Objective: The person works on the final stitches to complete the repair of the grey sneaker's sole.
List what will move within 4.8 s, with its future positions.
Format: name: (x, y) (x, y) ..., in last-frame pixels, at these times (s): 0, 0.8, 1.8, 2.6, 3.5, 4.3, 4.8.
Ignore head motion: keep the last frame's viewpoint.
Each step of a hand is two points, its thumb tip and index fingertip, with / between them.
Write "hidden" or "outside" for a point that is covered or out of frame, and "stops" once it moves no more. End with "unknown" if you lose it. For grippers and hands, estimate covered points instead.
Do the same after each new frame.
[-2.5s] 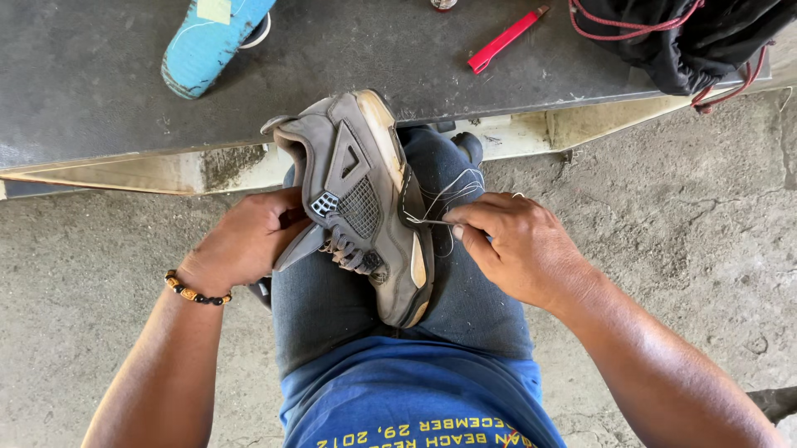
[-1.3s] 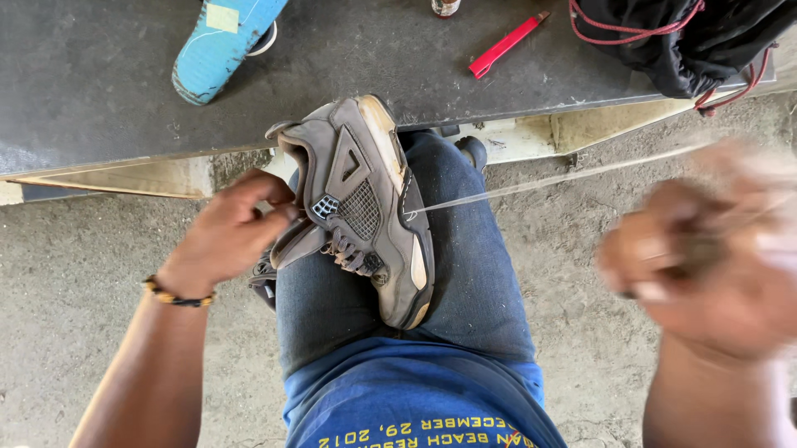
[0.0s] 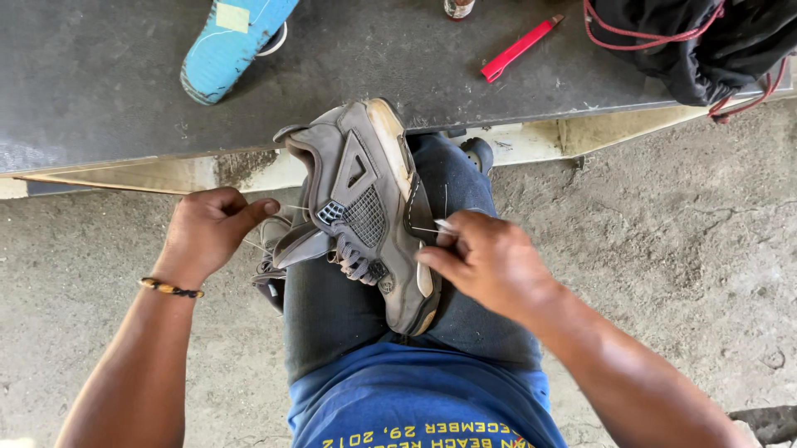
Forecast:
grey sneaker: (371, 217) (377, 213) (371, 207) (375, 210) (387, 214) (391, 216) (383, 217)
stitching awl: (446, 228) (443, 241) (429, 237) (434, 234) (435, 223) (446, 231) (492, 233)
white thread: (430, 228) (450, 220) (450, 220) (442, 214) (429, 199) (448, 208) (458, 212)
left hand: (271, 213)/(248, 231) (358, 211)/(382, 208) (371, 240)/(409, 225) (325, 186)/(333, 184) (367, 212)/(368, 204) (374, 247)/(379, 233) (348, 223)/(338, 213)
right hand: (426, 260)/(446, 252) (465, 264)/(440, 237) (454, 261)/(437, 240) (442, 247)/(455, 243) (437, 241)/(448, 234) (442, 250)/(473, 236) (454, 263)/(490, 233)

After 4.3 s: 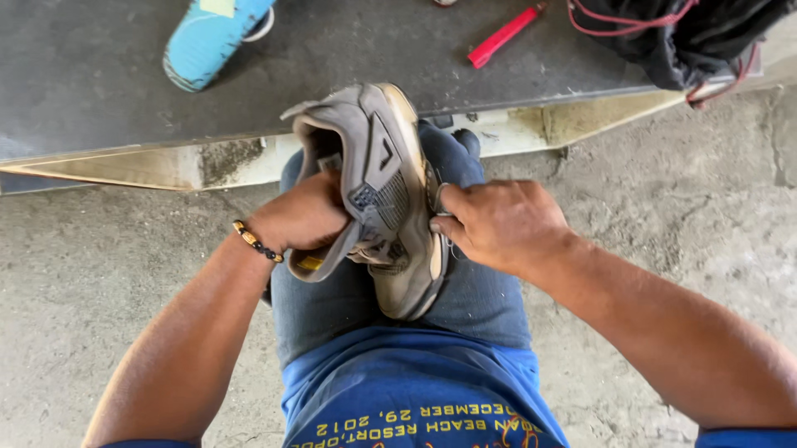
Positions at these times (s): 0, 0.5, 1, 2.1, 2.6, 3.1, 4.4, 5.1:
grey sneaker: (384, 202) (375, 205) (356, 200) (363, 200) stops
stitching awl: (438, 215) (484, 217) (436, 213) (450, 212) (460, 224) (677, 251) (431, 205) (451, 226)
white thread: (440, 195) (449, 200) (428, 204) (439, 214) (435, 211) (542, 183) (423, 218) (456, 198)
left hand: (367, 233)/(372, 220) (341, 211)/(331, 202) (316, 209)/(297, 210) (293, 197)/(295, 184) (329, 219)/(334, 213) (303, 213)/(305, 215) (274, 215)/(251, 237) (362, 231)/(385, 213)
right hand: (435, 234)/(464, 219) (447, 246)/(481, 217) (402, 267)/(445, 240) (469, 220)/(459, 218) (467, 237)/(448, 242) (721, 248)/(688, 201) (407, 243)/(444, 234) (471, 248)/(447, 222)

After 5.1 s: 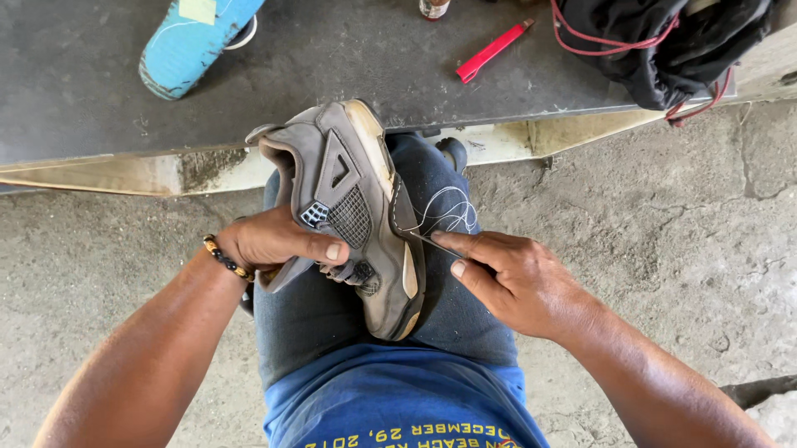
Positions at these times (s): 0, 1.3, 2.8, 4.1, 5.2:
stitching awl: (441, 245) (417, 250) (420, 240) (419, 238) (451, 236)
white thread: (446, 214) (446, 214) (449, 203) (437, 193) (430, 197)
left hand: (350, 250)/(373, 229) (347, 277)/(389, 249) (276, 193)/(271, 191) (348, 247)/(359, 233) (333, 236)/(327, 225)
right hand: (461, 268)/(436, 240) (438, 266)/(421, 260) (433, 251)/(435, 241) (411, 263)/(435, 244) (412, 253)/(431, 252)

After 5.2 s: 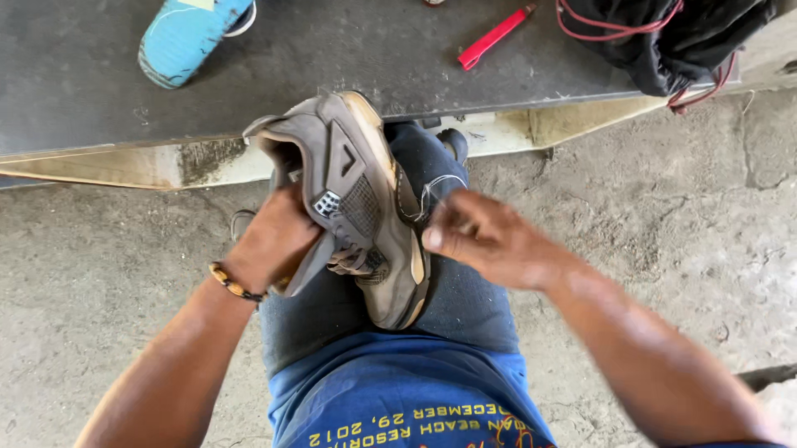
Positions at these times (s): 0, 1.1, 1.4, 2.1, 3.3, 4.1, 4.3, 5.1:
grey sneaker: (364, 208) (356, 207) (357, 206) (351, 204) (345, 204) (345, 206) (345, 207) (354, 211)
stitching awl: (458, 224) (435, 225) (440, 224) (448, 233) (442, 224) (444, 249) (442, 238) (487, 223)
white thread: (436, 189) (442, 205) (442, 206) (449, 210) (450, 204) (451, 207) (451, 208) (438, 193)
left hand: (340, 225)/(335, 215) (289, 217)/(291, 201) (313, 228)/(331, 218) (314, 226)/(313, 223) (317, 221)/(319, 215) (319, 216)/(322, 210) (315, 221)/(317, 214) (240, 212)/(248, 217)
right hand: (420, 240)/(438, 241) (456, 233)/(439, 228) (454, 236)/(448, 231) (458, 246)/(449, 236) (450, 240)/(445, 231) (462, 267)/(452, 260) (456, 258)/(448, 250) (473, 238)/(466, 203)

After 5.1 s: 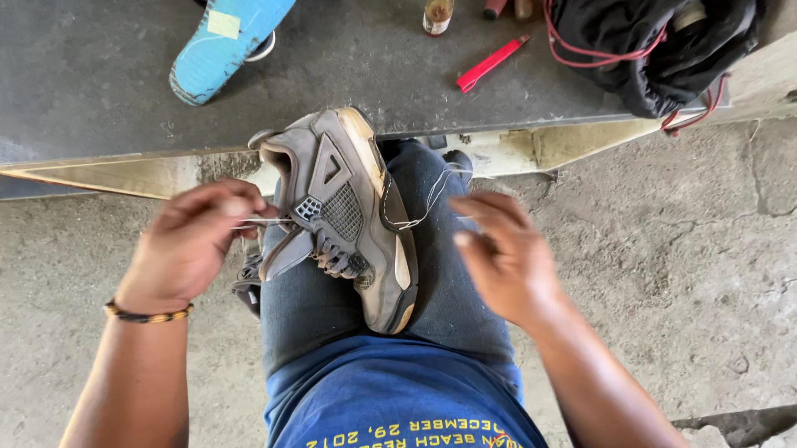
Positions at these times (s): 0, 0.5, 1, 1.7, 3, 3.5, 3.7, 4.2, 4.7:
grey sneaker: (349, 218) (351, 217) (352, 219) (349, 215) (352, 213) (342, 209) (339, 211) (331, 210) (332, 213)
stitching awl: (473, 228) (437, 231) (418, 229) (481, 255) (424, 243) (416, 248) (410, 249) (403, 256) (402, 250)
white thread: (430, 202) (421, 227) (414, 241) (429, 197) stops
left hand: (242, 217)/(249, 221) (303, 233)/(289, 240) (249, 228)/(206, 259) (360, 269)/(375, 232) (349, 263)/(385, 236) (347, 259)/(384, 228) (339, 270)/(367, 258) (326, 275)/(352, 261) (362, 272)/(387, 246)
right hand: (460, 242)/(454, 209) (421, 249)/(421, 217) (396, 262)/(436, 251) (471, 269)/(456, 240) (459, 263)/(432, 247) (449, 260)/(426, 252) (444, 257)/(420, 254) (426, 270)/(437, 266) (412, 261)/(422, 257)

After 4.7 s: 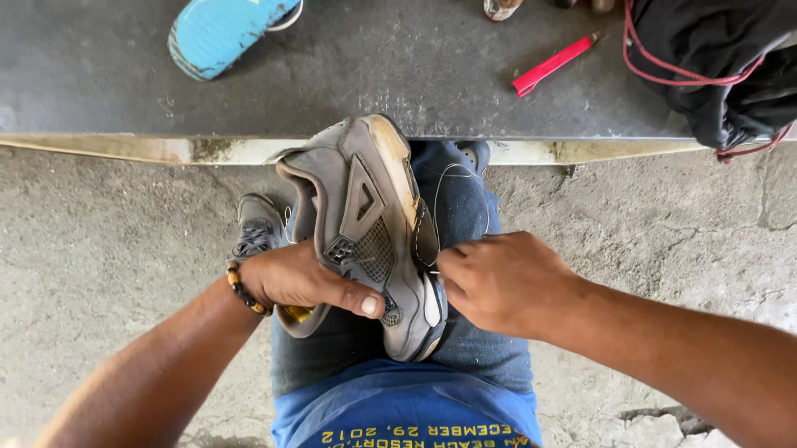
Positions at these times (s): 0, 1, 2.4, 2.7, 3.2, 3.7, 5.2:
grey sneaker: (372, 239) (399, 232) (384, 234) (379, 239) (393, 240) (387, 236) (383, 235)
stitching awl: (436, 273) (457, 264) (587, 290) (464, 260) (472, 254) (487, 287) (486, 285)
white thread: (458, 209) (472, 201) (498, 264) (462, 222) (466, 221) (470, 231) (472, 224)
left hand: (408, 321)/(428, 279) (350, 224)/(360, 208) (368, 231)/(360, 242) (253, 194)/(232, 207) (321, 250)/(324, 232) (341, 262)/(349, 245) (338, 231)/(351, 215)
right hand: (447, 288)/(457, 282) (462, 282)/(476, 284) (606, 297)/(584, 329) (427, 316)/(472, 302) (501, 272)/(484, 257) (509, 302)/(497, 294) (503, 307)/(493, 299)

